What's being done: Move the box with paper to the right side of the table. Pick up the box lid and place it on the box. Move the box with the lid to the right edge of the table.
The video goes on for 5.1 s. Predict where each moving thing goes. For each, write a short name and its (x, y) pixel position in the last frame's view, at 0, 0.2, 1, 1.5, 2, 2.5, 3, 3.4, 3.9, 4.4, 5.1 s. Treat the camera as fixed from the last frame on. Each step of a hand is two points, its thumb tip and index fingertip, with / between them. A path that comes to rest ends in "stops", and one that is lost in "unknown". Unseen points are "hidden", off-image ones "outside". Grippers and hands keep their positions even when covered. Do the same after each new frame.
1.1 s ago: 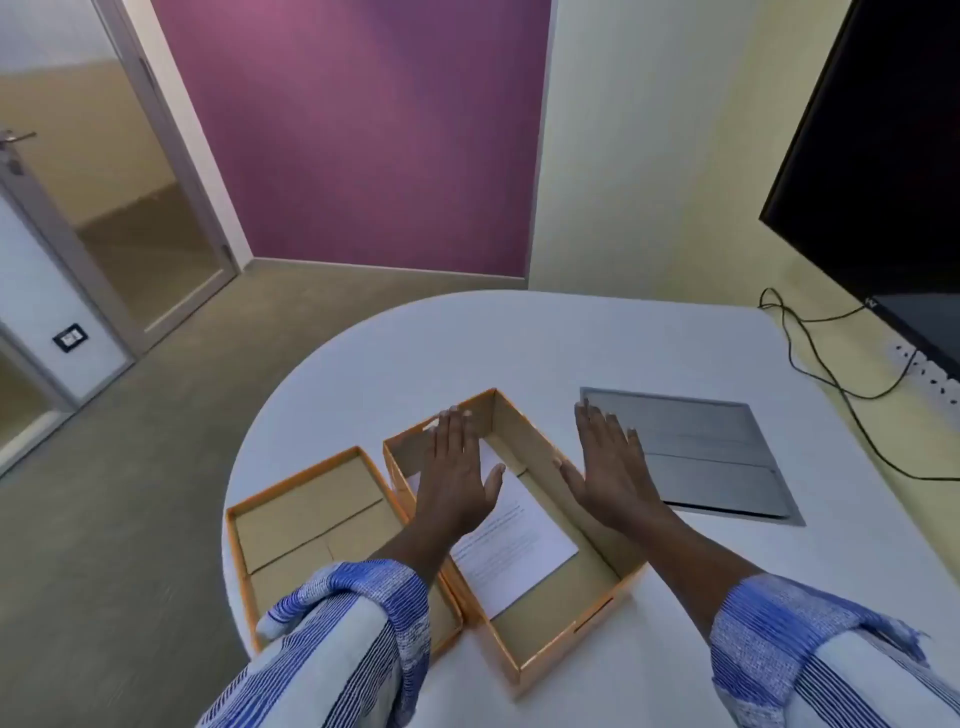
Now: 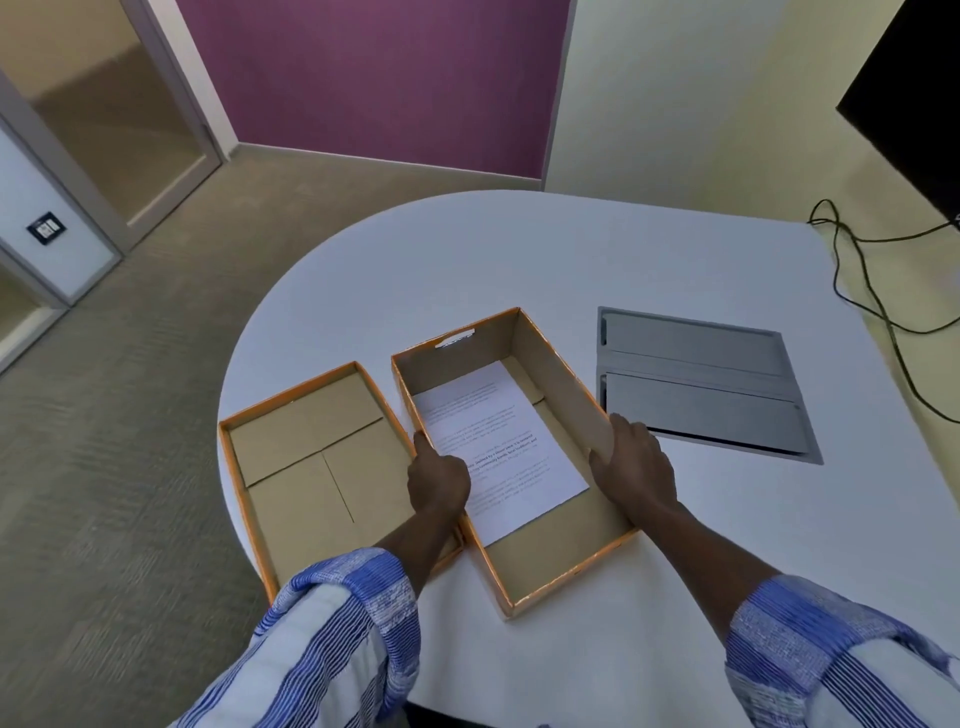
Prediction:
orange cardboard box: (518, 458) (545, 461) (593, 515) (583, 505) stops
orange box lid: (327, 477) (327, 477) (327, 477) (327, 477) (320, 490) (321, 477) (328, 409) (399, 411) (575, 444) (600, 496) (601, 524)
left hand: (440, 464)/(419, 434) (450, 446)/(443, 415) (505, 463)/(510, 436) (490, 442)/(468, 433) (286, 501)/(251, 489) (262, 476)/(263, 497) (295, 397)/(335, 420) (360, 425)/(388, 449) (477, 396)/(472, 417) (533, 451)/(504, 444) (546, 641)/(490, 542)
right hand: (590, 449)/(614, 420) (613, 449)/(630, 433) (679, 496)/(684, 502) (631, 475)/(680, 449) (376, 506)/(403, 453) (336, 516)/(366, 483) (334, 421)/(345, 420) (432, 361)/(421, 370) (677, 435)/(665, 444) (665, 524)/(685, 526) (646, 667)/(695, 579)

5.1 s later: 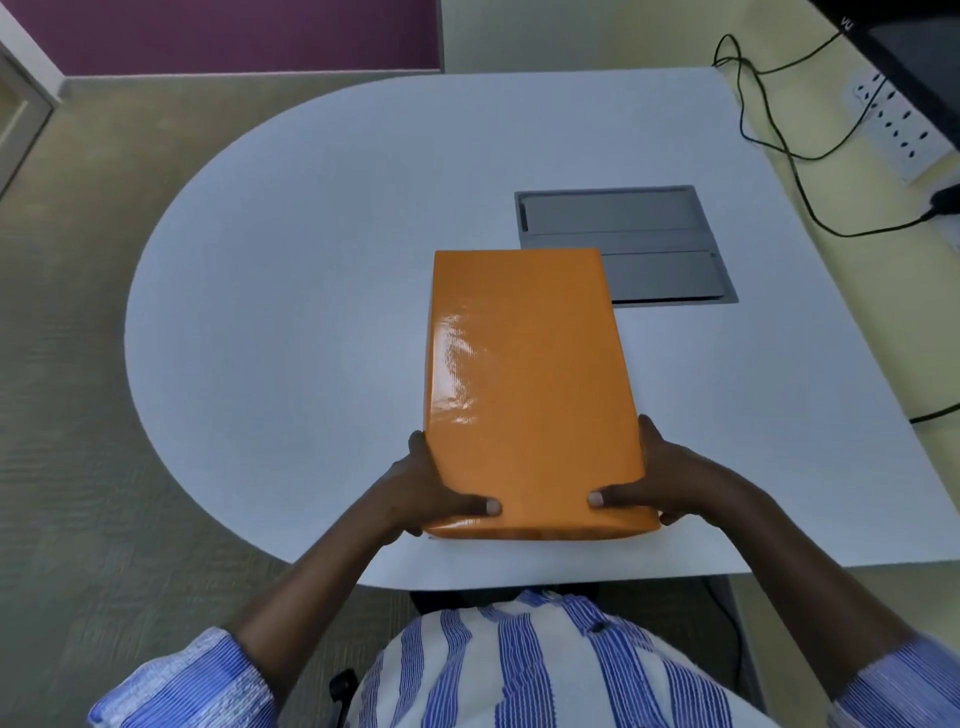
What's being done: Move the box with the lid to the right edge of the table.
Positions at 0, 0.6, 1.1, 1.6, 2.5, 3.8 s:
orange cardboard box: (518, 381) (518, 381) (518, 381) (534, 538) (648, 456) (825, 433)
orange box lid: (531, 390) (532, 393) (529, 401) (530, 396) (750, 374) (937, 372)
left hand: (498, 504)/(437, 436) (503, 524)/(422, 409) (502, 348)/(457, 298) (427, 343)/(443, 361) (646, 332)/(659, 358) (802, 352)/(793, 368)
right hand: (589, 501)/(628, 422) (581, 498)/(632, 396) (534, 347)/(571, 297) (596, 348)/(620, 355) (824, 331)/(813, 355) (855, 382)/(880, 345)

